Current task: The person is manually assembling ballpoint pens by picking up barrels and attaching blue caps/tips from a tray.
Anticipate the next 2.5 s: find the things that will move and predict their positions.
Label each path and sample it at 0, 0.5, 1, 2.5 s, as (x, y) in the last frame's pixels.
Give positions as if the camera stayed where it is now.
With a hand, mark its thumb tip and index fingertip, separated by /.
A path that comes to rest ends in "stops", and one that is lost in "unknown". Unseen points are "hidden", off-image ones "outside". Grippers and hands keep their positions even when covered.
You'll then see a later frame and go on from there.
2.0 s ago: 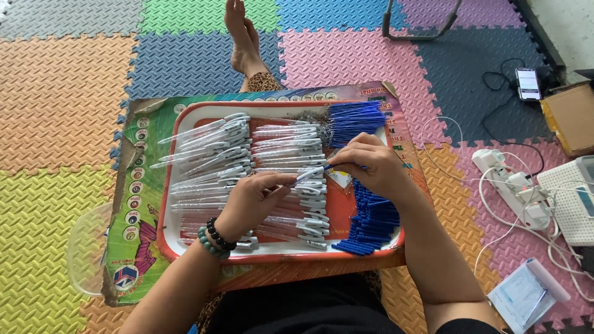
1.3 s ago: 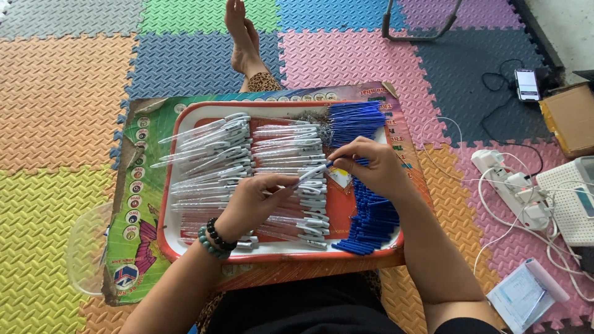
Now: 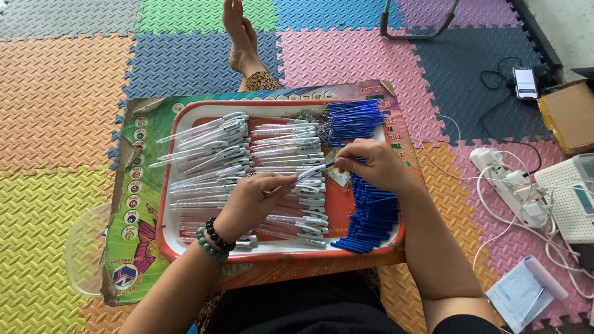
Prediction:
blue plastic pen plunger: (329, 165) (331, 165) (325, 167) (318, 170)
right hand: (338, 162)/(337, 165) (338, 165)/(337, 164) (325, 172)/(323, 165) (318, 172)/(318, 166)

